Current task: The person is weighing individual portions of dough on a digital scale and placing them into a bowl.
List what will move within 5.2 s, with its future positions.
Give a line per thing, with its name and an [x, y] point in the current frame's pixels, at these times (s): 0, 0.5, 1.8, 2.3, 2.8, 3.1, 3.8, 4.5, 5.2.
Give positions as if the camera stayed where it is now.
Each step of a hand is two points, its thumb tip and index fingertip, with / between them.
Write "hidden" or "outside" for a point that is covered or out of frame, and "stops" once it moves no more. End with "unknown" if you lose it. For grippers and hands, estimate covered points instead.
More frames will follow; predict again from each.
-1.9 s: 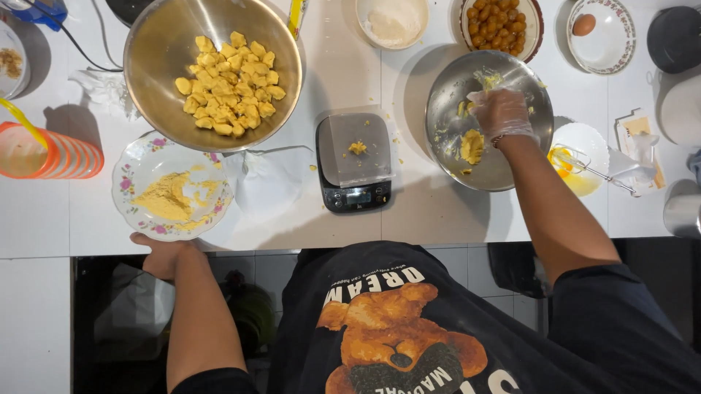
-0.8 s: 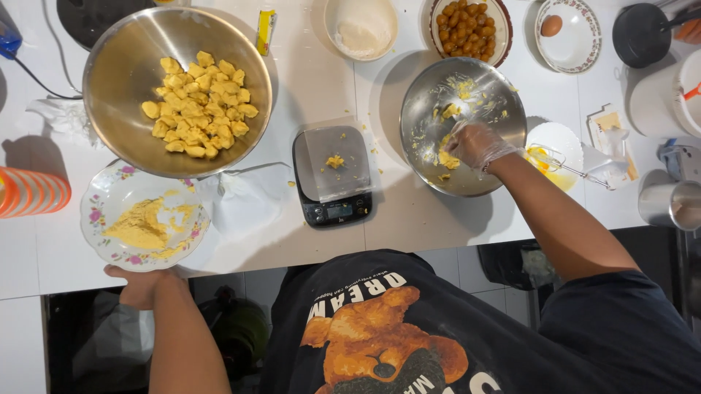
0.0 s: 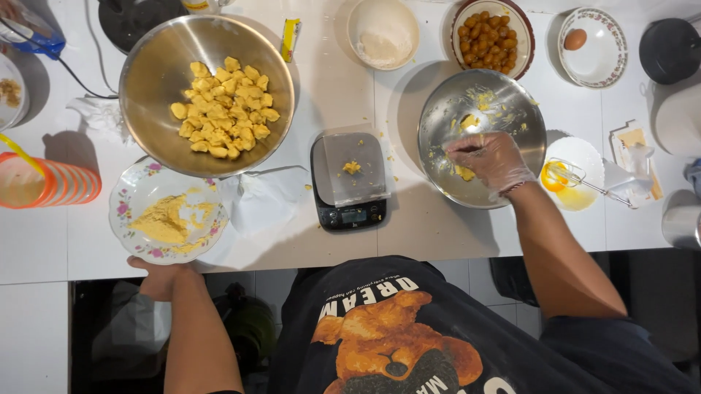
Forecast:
yellow dough portion: [352, 167] [354, 167] [348, 168] [368, 158] hidden hidden hidden hidden hidden
yellow dough portion: hidden hidden hidden hidden hidden hidden [465, 154] [478, 132] [353, 170]
right hand: [443, 159]/[442, 152] [358, 165]/[356, 160] [356, 176]/[345, 163] [363, 160]/[359, 153] [368, 139]/[373, 164] [370, 65]/[331, 71] [462, 161]/[468, 145] [495, 132]/[475, 127] [388, 155]/[385, 144]

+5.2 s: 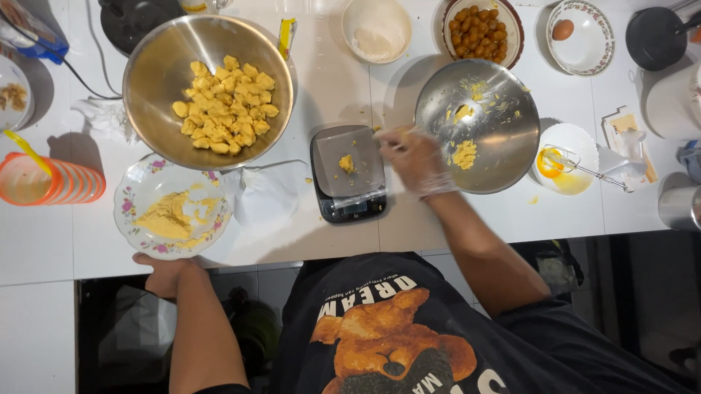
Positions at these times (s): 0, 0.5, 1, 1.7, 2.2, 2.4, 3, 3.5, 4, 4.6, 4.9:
yellow dough portion: [346, 163] [346, 163] [349, 165] [381, 152] [314, 146] [247, 77] hidden hidden hidden hidden hidden
yellow dough portion: [464, 154] [464, 154] [464, 154] [464, 154] [464, 154] [464, 154] [464, 154] [462, 158] [422, 150] [352, 168] [351, 168]
right hand: [382, 148]/[378, 137] [456, 116]/[454, 106] [359, 170]/[338, 151] [387, 130]/[378, 146] [337, 107]/[313, 128] [332, 52]/[299, 64] [465, 156]/[469, 124] [463, 152]/[455, 153] [428, 156]/[422, 138] [380, 157]/[375, 151] [361, 171]/[355, 163]

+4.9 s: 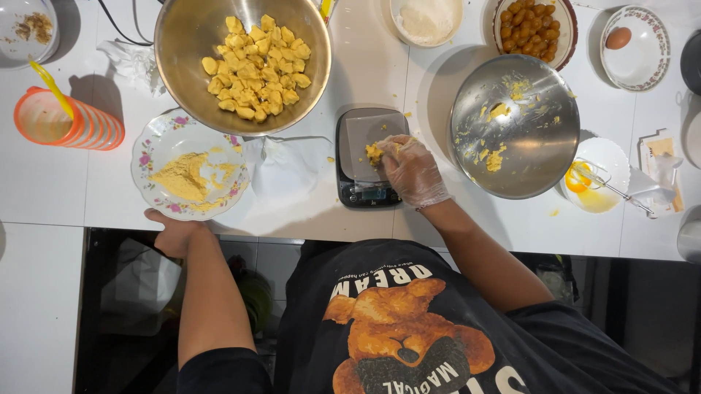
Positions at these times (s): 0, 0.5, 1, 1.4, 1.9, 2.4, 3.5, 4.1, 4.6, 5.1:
yellow dough portion: [373, 152] [368, 152] [367, 158] [368, 146] [368, 146] [368, 146] [368, 146] [368, 146] [361, 142] [368, 138]
right hand: [383, 156]/[378, 147] [369, 158]/[368, 156] [381, 159]/[381, 154] [529, 121]/[530, 97] [380, 187]/[380, 169] [396, 160]/[393, 149] [514, 105]/[509, 91] [513, 98]/[511, 96] [367, 147]/[367, 139] [386, 140]/[380, 127]

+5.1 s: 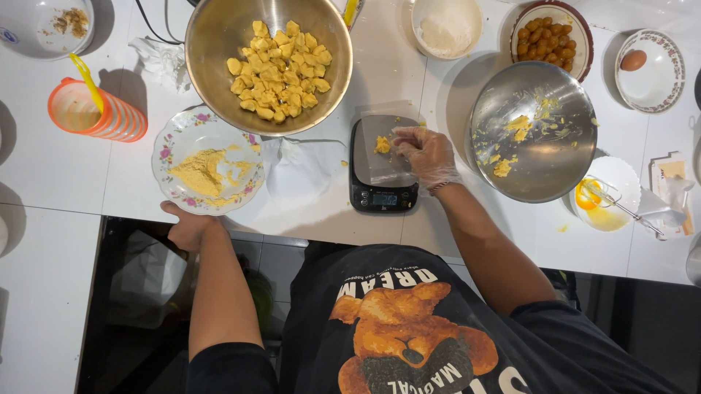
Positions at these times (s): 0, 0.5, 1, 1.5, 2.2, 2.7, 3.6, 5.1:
yellow dough portion: [382, 144] [382, 144] [381, 140] [392, 142] [385, 133] [357, 87] hidden hidden
yellow dough portion: [519, 127] [519, 127] [519, 127] [519, 127] [519, 127] [519, 127] [519, 127] [545, 104]
left hand: [164, 198]/[195, 217] [164, 198]/[194, 213] [164, 197]/[195, 216] [162, 199]/[195, 217] [163, 198]/[197, 216] [160, 201]/[196, 214] [163, 200]/[197, 219] [154, 204]/[179, 217]
right hand: [400, 146]/[395, 133] [412, 136]/[416, 127] [369, 151]/[375, 137] [394, 132]/[389, 131] [401, 95]/[383, 122] [511, 31]/[450, 25] [368, 85]/[368, 79] [541, 107]/[541, 101]

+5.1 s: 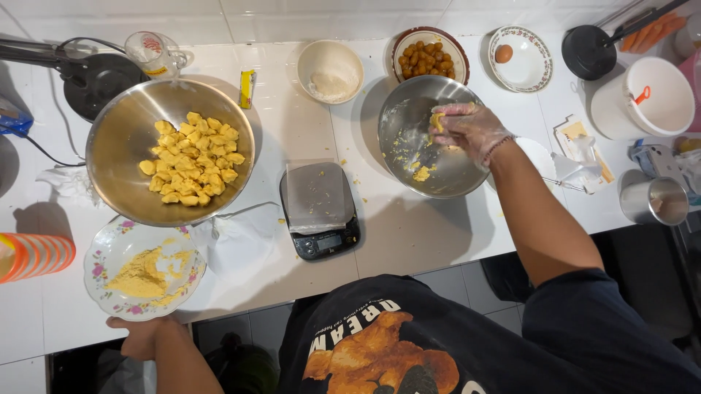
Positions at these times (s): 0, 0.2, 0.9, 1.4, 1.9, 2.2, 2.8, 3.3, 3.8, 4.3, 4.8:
yellow dough portion: [437, 121] [414, 147] [317, 194] [317, 194] [322, 191] [334, 181] hidden hidden hidden hidden hidden
yellow dough portion: hidden hidden hidden [418, 178] [418, 178] [418, 178] [422, 173] [424, 169] [434, 169] [442, 154] hidden
left hand: [109, 321]/[141, 324] [110, 318]/[143, 326] [117, 316]/[156, 319] [116, 315]/[155, 319] [116, 314]/[158, 319] [116, 316]/[158, 321] [111, 321]/[137, 334] [115, 320]/[142, 327] [115, 319]/[144, 323] stops
right hand: [438, 123]/[437, 118] [418, 148]/[405, 139] [366, 170]/[367, 162] [347, 185]/[342, 175] [316, 201]/[308, 196] [324, 188]/[317, 182] [362, 138]/[353, 128] [421, 179]/[420, 176] [429, 163]/[431, 161] [449, 147]/[434, 144] [406, 143]/[419, 164]

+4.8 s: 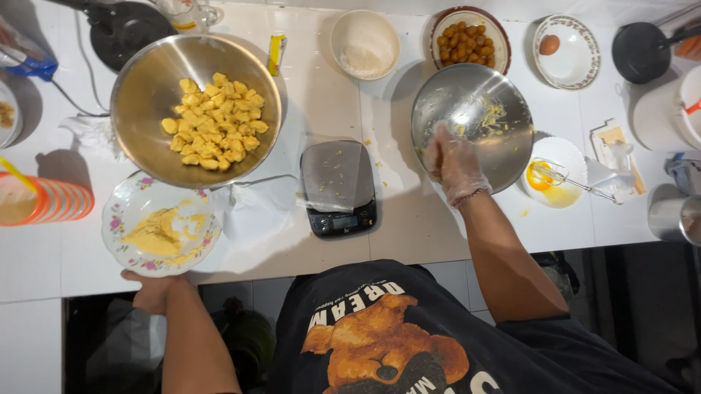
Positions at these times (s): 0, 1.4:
right hand: [432, 129]/[443, 153] [336, 183]/[336, 179]

